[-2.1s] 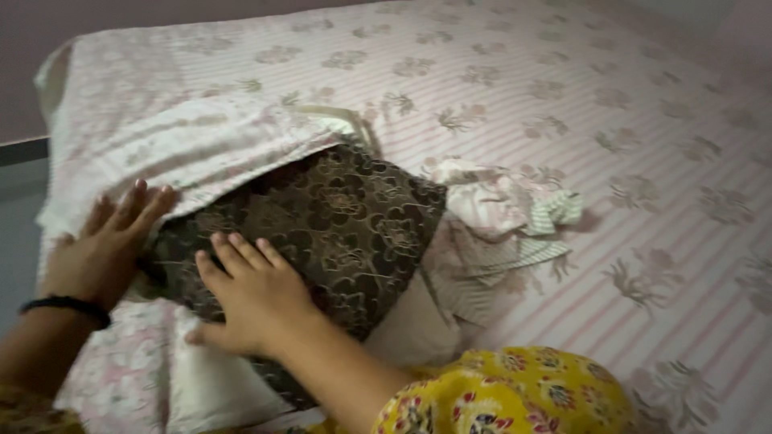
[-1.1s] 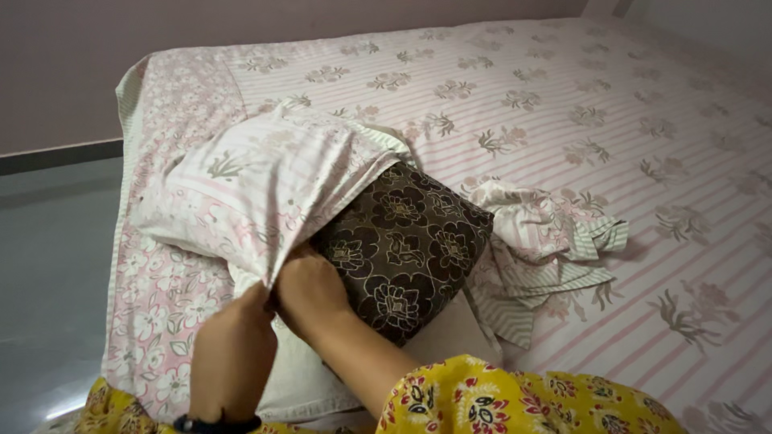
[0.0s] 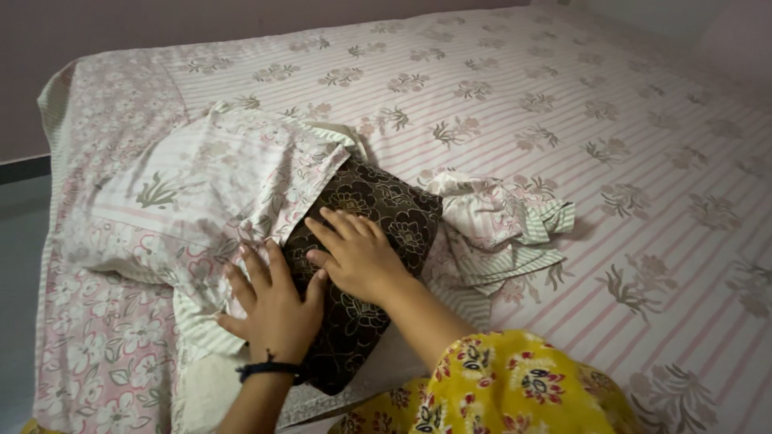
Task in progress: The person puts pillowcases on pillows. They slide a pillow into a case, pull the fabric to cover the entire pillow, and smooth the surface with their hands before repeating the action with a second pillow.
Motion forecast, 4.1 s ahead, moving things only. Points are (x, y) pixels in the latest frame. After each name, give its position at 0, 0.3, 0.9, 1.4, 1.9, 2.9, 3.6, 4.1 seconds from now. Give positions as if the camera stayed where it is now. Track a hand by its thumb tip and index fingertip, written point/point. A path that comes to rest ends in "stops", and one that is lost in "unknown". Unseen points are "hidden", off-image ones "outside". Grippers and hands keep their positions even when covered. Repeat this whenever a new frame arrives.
dark brown floral pillow: (356, 253) (358, 250) (360, 254) (366, 257) (320, 276) (328, 294) (323, 309) (311, 320)
pink and white floral pillowcase: (211, 199) (211, 196) (212, 200) (217, 208) (177, 204) (208, 213) (207, 218) (196, 223)
left hand: (318, 275)/(270, 242) (295, 272)/(269, 256) (289, 265)/(285, 273) (311, 277)/(308, 282) (224, 267)/(223, 272) (320, 215)/(312, 188) (336, 188)/(334, 189) (346, 197)/(343, 200)
right hand: (308, 255)/(310, 217) (297, 251)/(318, 228) (318, 249)/(323, 250) (325, 255)/(331, 256) (250, 263)/(254, 272) (333, 252)/(369, 218) (333, 244)/(331, 219) (316, 247)/(317, 249)

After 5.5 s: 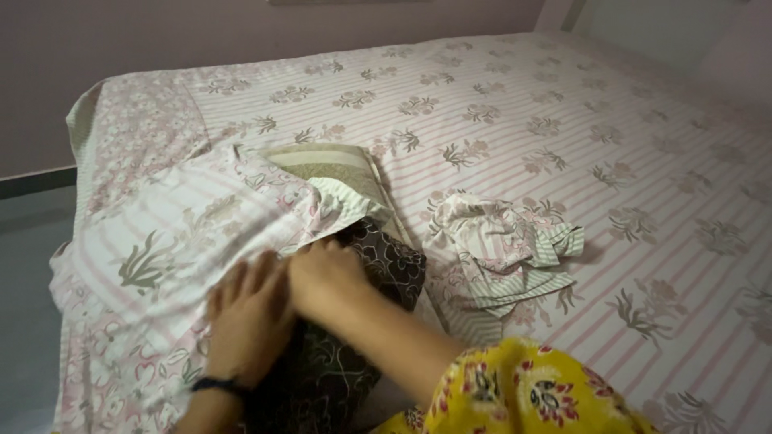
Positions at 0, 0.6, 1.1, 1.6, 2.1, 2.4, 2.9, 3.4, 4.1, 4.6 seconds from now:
dark brown floral pillow: (338, 319) (333, 310) (397, 251) (419, 244) (418, 245) (417, 247) (423, 249) (430, 251) (433, 244) (437, 239)
pink and white floral pillowcase: (187, 259) (187, 261) (233, 222) (242, 234) (248, 232) (247, 234) (262, 234) (255, 239) (233, 253) (234, 255)
left hand: (296, 297)/(288, 254) (205, 360)/(163, 325) (305, 305)/(284, 290) (250, 302)/(247, 258) (203, 308)/(197, 260) (170, 300)/(178, 263) (126, 326)/(121, 319) (65, 324)/(69, 322) outside outside
right hand: (297, 284)/(309, 264) outside/(150, 351) (345, 310)/(312, 251) (347, 300)/(347, 236) (251, 317)/(209, 259) (235, 302)/(192, 250) (270, 267)/(222, 238) (286, 280)/(237, 244) (286, 291)/(241, 253) (285, 294)/(240, 260)

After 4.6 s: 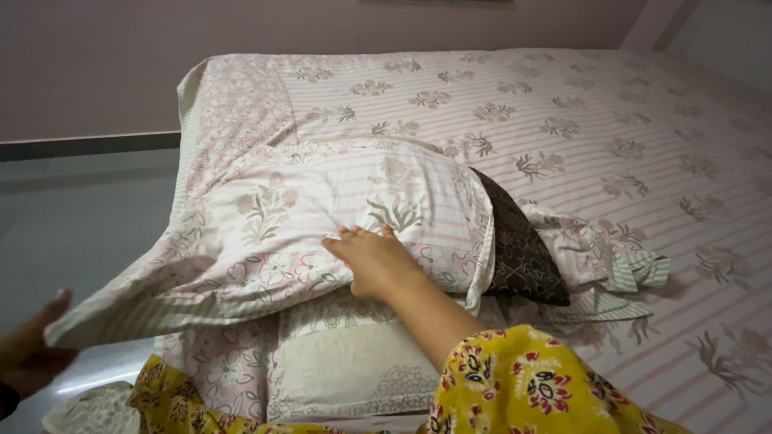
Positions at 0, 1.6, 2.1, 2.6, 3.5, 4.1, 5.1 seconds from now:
dark brown floral pillow: (519, 251) (518, 247) (514, 247) (500, 239) (451, 258) (443, 256) (437, 263)
pink and white floral pillowcase: (314, 235) (309, 233) (311, 233) (310, 222) (301, 214) (300, 207) (305, 220)
right hand: (362, 278)/(327, 240) (338, 302)/(308, 249) (354, 302)/(346, 265) (403, 300)/(409, 232) (389, 325)/(382, 248) (395, 291)/(387, 257) (364, 317)/(366, 311)

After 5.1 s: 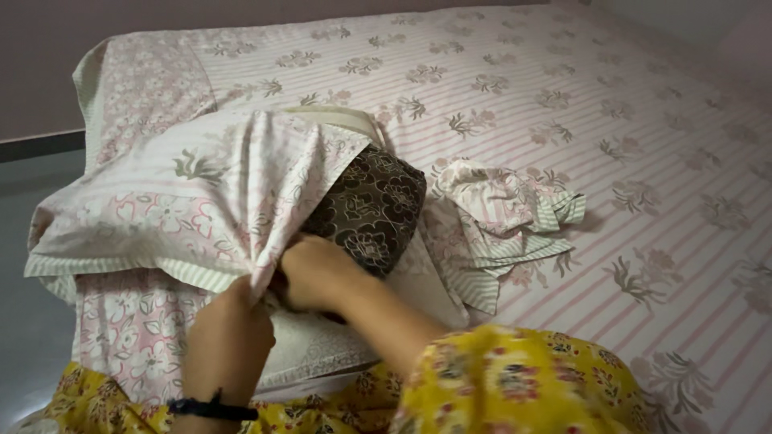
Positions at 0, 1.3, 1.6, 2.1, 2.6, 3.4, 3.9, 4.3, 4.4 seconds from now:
dark brown floral pillow: (362, 223) (360, 226) (365, 217) (357, 226) (353, 243) (347, 255) (353, 243) stops
pink and white floral pillowcase: (205, 193) (225, 196) (226, 192) (213, 197) (205, 212) (221, 206) (231, 185) (236, 182) (245, 180)
left hand: (263, 300)/(257, 293) (319, 229)/(330, 199) (317, 241)/(333, 205) (314, 223)/(325, 204) (321, 190)/(320, 183) (337, 192)/(333, 188) (349, 160)/(336, 150) (347, 142)/(347, 145) (355, 134)/(356, 136)
right hand: (292, 286)/(295, 280) (332, 255)/(333, 247) (324, 251)/(321, 242) (302, 224)/(303, 226) (319, 268)/(327, 299) (387, 194)/(396, 202) (380, 210)/(383, 198) (373, 211)/(372, 188) (365, 205)/(365, 183)

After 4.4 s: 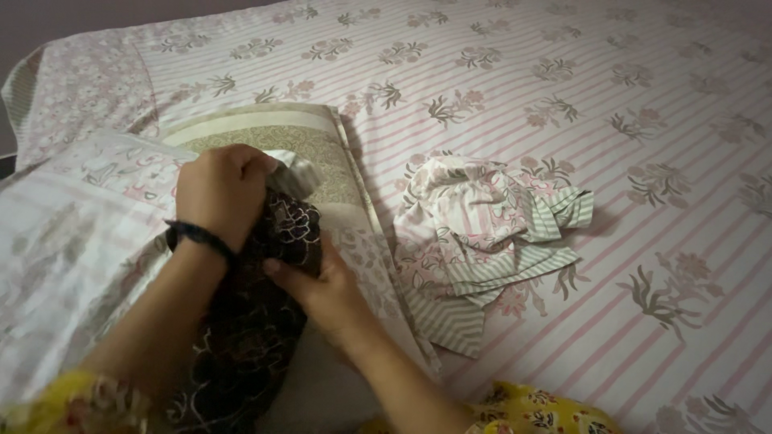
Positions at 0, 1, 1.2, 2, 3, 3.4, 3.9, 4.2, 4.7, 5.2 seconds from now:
dark brown floral pillow: (247, 319) (186, 346) (249, 389) (287, 337) (274, 302) (258, 298) (242, 317) (250, 301) (269, 253) (258, 285)
pink and white floral pillowcase: (84, 253) (60, 294) (64, 300) (52, 323) (41, 266) (23, 265) (23, 271) outside outside outside
left hand: (262, 160)/(267, 161) (312, 198)/(319, 193) (305, 195)/(308, 201) (282, 258)/(280, 234) (176, 327)/(156, 284) (110, 383)/(104, 340) (73, 396)/(90, 371) (58, 411)/(91, 365) outside (134, 422)/(138, 396)
right hand: (268, 267)/(277, 229) (278, 230)/(285, 205) (273, 244)/(289, 206) (277, 339)/(278, 320) (260, 330)/(285, 347) (230, 350)/(230, 358) (183, 379)/(196, 376) (158, 365)/(139, 366) (173, 315)/(122, 329) outside/(120, 416)

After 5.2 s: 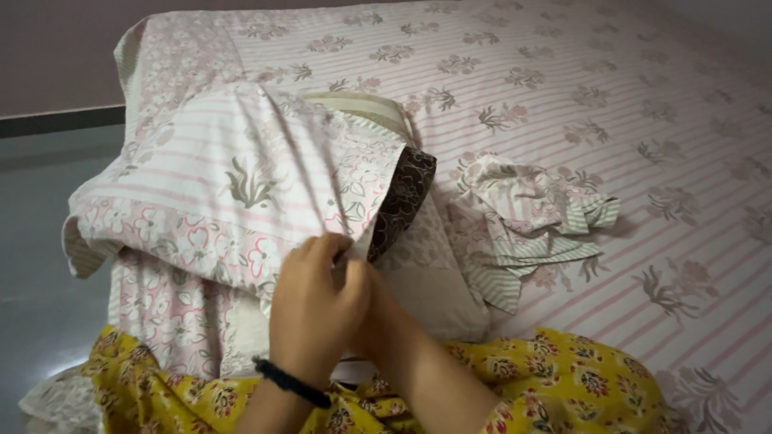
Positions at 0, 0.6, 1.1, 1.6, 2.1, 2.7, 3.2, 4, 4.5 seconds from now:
dark brown floral pillow: (401, 205) (401, 209) (376, 245) (353, 274) (344, 305) (388, 255) (419, 221) (392, 233) (320, 238)
pink and white floral pillowcase: (241, 193) (244, 197) (243, 226) (222, 225) (239, 218) (244, 222) (249, 235) (222, 243) (182, 243)
left hand: (354, 256)/(347, 248) (368, 263)/(358, 224) (366, 210)/(344, 177) (354, 199)/(351, 177) (391, 171)/(388, 162) (420, 190)/(417, 178) (407, 237)/(396, 208) (349, 305)/(350, 232) (289, 284)/(287, 206)
right hand: (313, 286)/(299, 278) (376, 231)/(360, 238) (322, 291)/(322, 283) (381, 208)/(398, 194) (362, 211)/(356, 191) (359, 217)/(359, 185) (408, 222)/(419, 214) (385, 234)/(404, 208) (326, 180)/(309, 192)

